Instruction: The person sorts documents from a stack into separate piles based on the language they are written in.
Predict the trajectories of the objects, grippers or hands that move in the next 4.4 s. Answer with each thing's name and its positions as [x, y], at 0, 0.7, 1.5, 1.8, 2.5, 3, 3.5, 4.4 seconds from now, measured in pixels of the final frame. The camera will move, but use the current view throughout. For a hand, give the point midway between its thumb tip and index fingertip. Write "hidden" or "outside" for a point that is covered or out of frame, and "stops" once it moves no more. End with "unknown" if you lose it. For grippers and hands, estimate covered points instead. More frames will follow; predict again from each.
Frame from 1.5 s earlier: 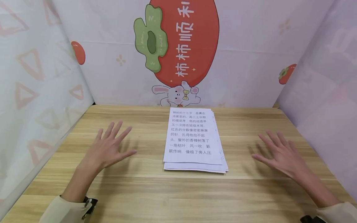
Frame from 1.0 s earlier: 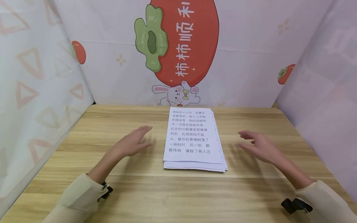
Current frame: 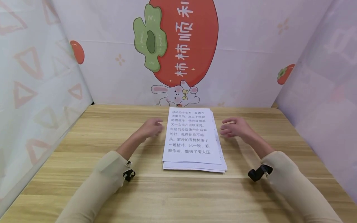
white sheet with Chinese text: [190, 132] [190, 132] [190, 132] [190, 132] [190, 132] [191, 132] [191, 130] [162, 127]
left hand: [163, 124] [166, 121] [168, 121] [168, 121] [168, 121] [168, 121] [167, 120] [139, 116]
right hand: [223, 124] [218, 121] [215, 121] [215, 122] [213, 122] [213, 121] [212, 118] [186, 115]

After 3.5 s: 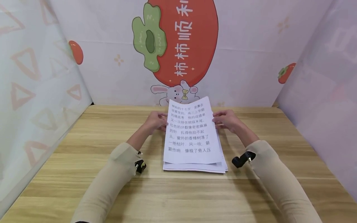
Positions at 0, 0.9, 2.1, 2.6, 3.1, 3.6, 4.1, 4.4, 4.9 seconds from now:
white sheet with Chinese text: [191, 130] [162, 127] [133, 134] stops
left hand: [167, 120] [139, 116] [112, 120] [109, 120] [109, 121] [119, 117] [137, 117] [144, 118] [157, 122]
right hand: [213, 118] [186, 115] [159, 123] [159, 122] [159, 121] [169, 119] [192, 120] [203, 120] [218, 121]

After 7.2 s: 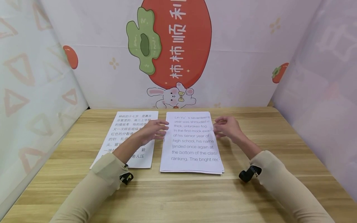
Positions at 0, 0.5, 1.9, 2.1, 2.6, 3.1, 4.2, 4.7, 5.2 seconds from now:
white sheet with English text: [190, 140] [189, 141] [201, 128] [205, 129] [217, 129] [234, 131] [249, 138] [248, 138] [247, 138]
left hand: [167, 126] [167, 127] [175, 122] [179, 122] [191, 122] [208, 122] [227, 127] [227, 126] [224, 125]
right hand: [215, 125] [213, 127] [224, 120] [229, 120] [240, 119] [255, 120] [272, 124] [271, 126] [257, 122]

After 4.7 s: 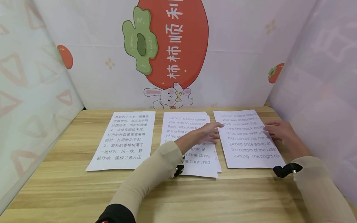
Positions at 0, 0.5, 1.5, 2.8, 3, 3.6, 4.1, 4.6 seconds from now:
left hand: [224, 126] [221, 125] [188, 121] [162, 123] [162, 124] [162, 123] [162, 123] [165, 125]
right hand: [268, 126] [254, 122] [217, 127] [217, 126] [217, 126] [216, 126] [215, 125] [211, 128]

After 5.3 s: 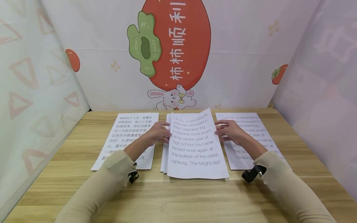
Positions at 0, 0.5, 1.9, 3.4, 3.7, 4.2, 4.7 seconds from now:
white sheet with English text: [194, 144] [199, 140] [226, 137] [251, 138] [251, 140] [248, 139] [248, 139]
left hand: [170, 130] [174, 127] [200, 121] [228, 130] [229, 132] [220, 131] [198, 128]
right hand: [215, 128] [220, 124] [248, 121] [272, 121] [273, 122] [264, 124] [234, 126]

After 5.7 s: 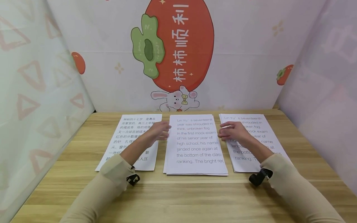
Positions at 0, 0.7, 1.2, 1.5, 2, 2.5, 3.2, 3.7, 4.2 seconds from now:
white sheet with English text: [194, 142] [194, 142] [194, 141] [194, 141] [195, 141] [197, 131] [200, 136] [202, 138] [206, 135]
left hand: [169, 125] [168, 125] [167, 125] [168, 125] [168, 125] [171, 125] [174, 127] [177, 128] [180, 124]
right hand: [221, 129] [219, 129] [219, 129] [215, 130] [215, 131] [221, 128] [224, 128] [226, 129] [231, 123]

